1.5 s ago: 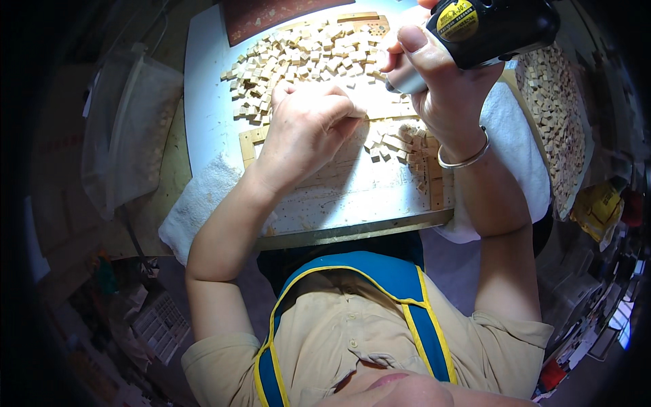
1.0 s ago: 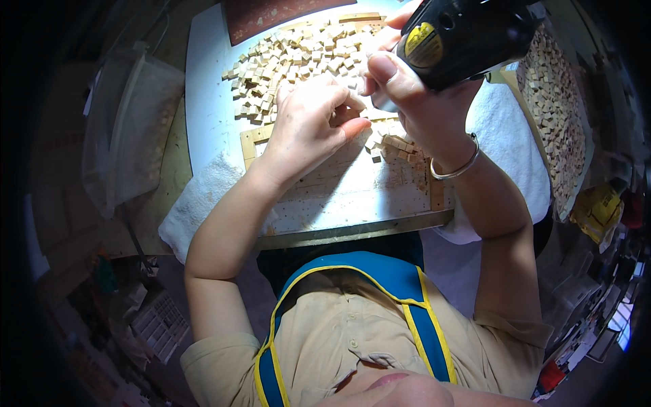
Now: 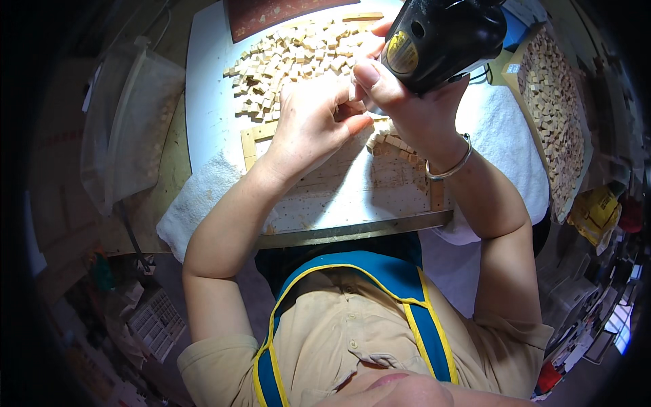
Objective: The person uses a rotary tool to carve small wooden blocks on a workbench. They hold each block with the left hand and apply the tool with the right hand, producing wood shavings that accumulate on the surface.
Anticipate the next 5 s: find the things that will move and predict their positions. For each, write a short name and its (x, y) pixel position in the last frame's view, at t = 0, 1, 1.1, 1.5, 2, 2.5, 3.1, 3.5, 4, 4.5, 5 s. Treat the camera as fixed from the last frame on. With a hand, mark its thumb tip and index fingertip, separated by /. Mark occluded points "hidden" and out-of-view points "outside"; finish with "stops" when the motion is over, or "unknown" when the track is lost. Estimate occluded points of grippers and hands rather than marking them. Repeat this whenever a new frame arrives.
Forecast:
black and silver rotary tool: (429, 49) (417, 53) (417, 53) (414, 56) (411, 56) (409, 57) (406, 55) (413, 48) (413, 50) (454, 42) (457, 40)
right hand: (360, 71)/(378, 30) (344, 86)/(367, 37) (344, 87)/(367, 37) (336, 96)/(360, 42) (335, 103)/(354, 44) (335, 104)/(354, 42) (335, 97)/(353, 40) (343, 81)/(360, 36) (344, 78)/(363, 33) (384, 51)/(400, 18) (388, 50)/(405, 18)

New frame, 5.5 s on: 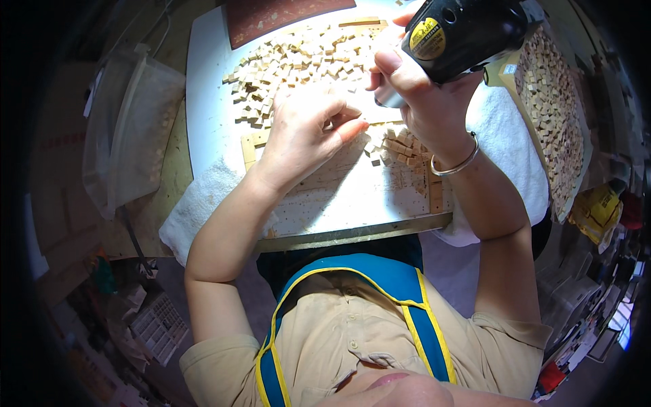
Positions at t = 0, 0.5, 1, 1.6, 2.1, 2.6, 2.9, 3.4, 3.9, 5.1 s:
black and silver rotary tool: (448, 45) (445, 44) (449, 42) (450, 45) (434, 55) (430, 54) (432, 54) (434, 53) stops
left hand: (364, 132)/(355, 123) (359, 107)/(345, 109) (366, 122)/(356, 113) (366, 125)/(358, 111) (364, 128)/(350, 115) (366, 128)/(349, 118) (368, 128)/(352, 118) (369, 126)/(355, 117) stops
right hand: (380, 58)/(395, 24) (369, 79)/(400, 25) (370, 70)/(406, 21) (370, 72)/(417, 18) (363, 72)/(380, 32) (362, 70)/(376, 32) (364, 72)/(378, 33) (363, 70)/(380, 31) (365, 72)/(380, 31) (370, 67)/(384, 32)

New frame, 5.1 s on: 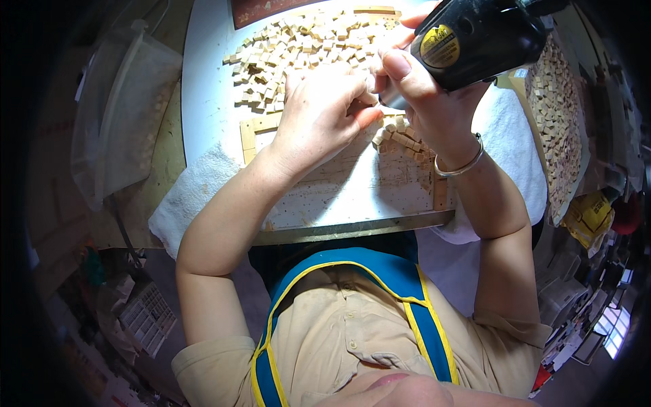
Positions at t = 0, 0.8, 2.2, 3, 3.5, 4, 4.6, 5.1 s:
black and silver rotary tool: (461, 49) (464, 51) (452, 56) (501, 35) (496, 38) (497, 37) (493, 38) (473, 47)
small wooden block: hidden hidden hidden (361, 76) (362, 81) (361, 82) (366, 90) (375, 107)
left hand: (374, 117)/(365, 105) (375, 116)/(367, 105) (376, 118)/(363, 106) (353, 94)/(357, 72) (354, 88)/(361, 75) (355, 92)/(354, 81) (358, 97)/(355, 86) (371, 122)/(365, 107)
right hand: (390, 57)/(407, 22) (391, 60)/(410, 21) (379, 69)/(401, 28) (451, 20)/outside (435, 25)/(456, 2) (440, 22)/(455, 1) (435, 25)/(454, 1) (398, 70)/(426, 25)

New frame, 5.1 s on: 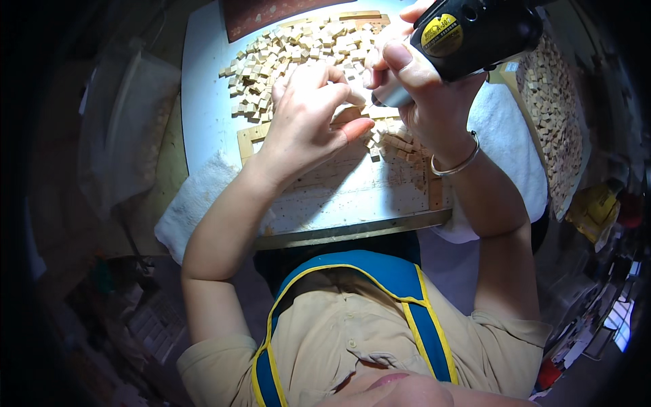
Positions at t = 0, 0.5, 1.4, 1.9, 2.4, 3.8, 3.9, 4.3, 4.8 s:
black and silver rotary tool: (455, 44) (447, 50) (442, 50) (441, 48) (440, 50) (432, 45) (429, 47) (453, 41) (479, 33)
small wooden block: (365, 111) (364, 111) (365, 110) (367, 109) (366, 110) (366, 111) (366, 111) (368, 111) (372, 131)
left hand: (363, 126)/(356, 111) (363, 121)/(357, 108) (361, 126)/(356, 116) (364, 123)/(357, 112) (362, 122)/(355, 113) (361, 122)/(349, 112) (360, 123)/(348, 111) (362, 124)/(355, 112) (360, 134)/(365, 122)
right hand: (381, 73)/(407, 26) (393, 92)/(395, 31) (399, 85)/(386, 39) (356, 89)/(387, 37) (375, 103)/(391, 37) (359, 90)/(382, 34) (358, 69)/(373, 29) (386, 62)/(395, 34) (435, 21)/outside

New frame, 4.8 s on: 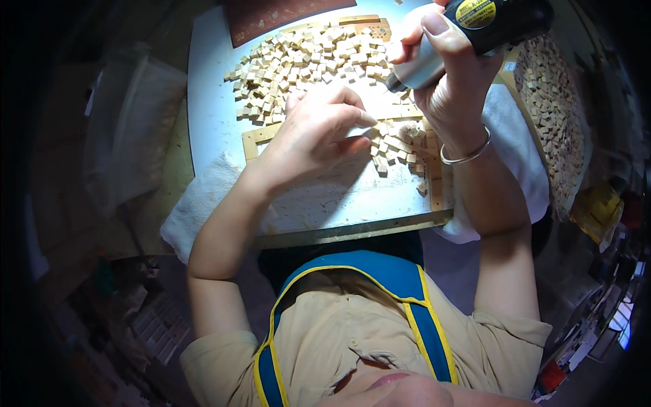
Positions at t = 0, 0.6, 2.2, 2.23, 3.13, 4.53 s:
black and silver rotary tool: (472, 33) (466, 30) (446, 46) (446, 46) (442, 50) (433, 49)
small wooden block: hidden (313, 89) (364, 113) stops
left hand: (361, 135)/(365, 123) (302, 97)/(308, 81) (366, 126)/(352, 115) (365, 126)/(352, 116) (354, 129)/(345, 113) (359, 124)/(349, 114)
right hand: (428, 23)/(438, 1) (412, 29)/(424, 9) (363, 89)/(391, 34) (365, 89)/(392, 33) (362, 99)/(386, 38) (349, 104)/(369, 44)

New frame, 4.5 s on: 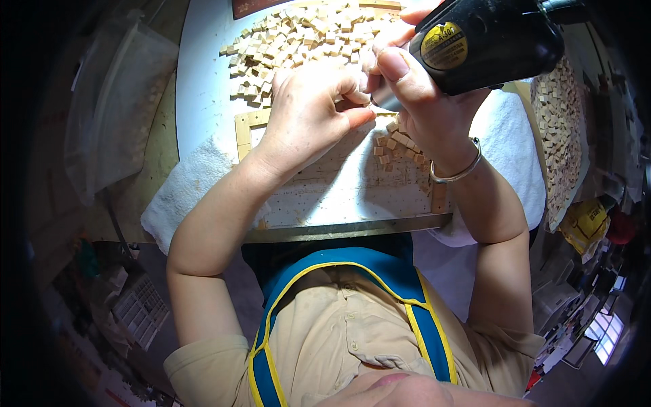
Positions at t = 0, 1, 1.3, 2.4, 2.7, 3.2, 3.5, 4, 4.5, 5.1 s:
black and silver rotary tool: (466, 51) (439, 46) (528, 53) (500, 44) (493, 45) (472, 53) (482, 51) stops
small wooden block: (371, 106) (373, 117) (373, 120) hidden hidden hidden hidden hidden hidden hidden
left hand: (368, 116)/(359, 105) (371, 116)/(352, 102) (371, 135)/(367, 114) (362, 107)/(367, 98) (363, 119)/(362, 101) (367, 116)/(361, 105) (365, 107)/(366, 95) (360, 112)/(366, 104) (347, 113)/(361, 106) (360, 123)/(358, 109)
right hand: (365, 95)/(396, 33) (355, 74)/(381, 25) (469, 44)/(478, 6) (445, 34)/(463, 8) (426, 37)/(446, 9) (383, 77)/(418, 26) (396, 74)/(428, 24) (397, 69)/(438, 20) (402, 74)/(432, 20) (393, 78)/(430, 25)

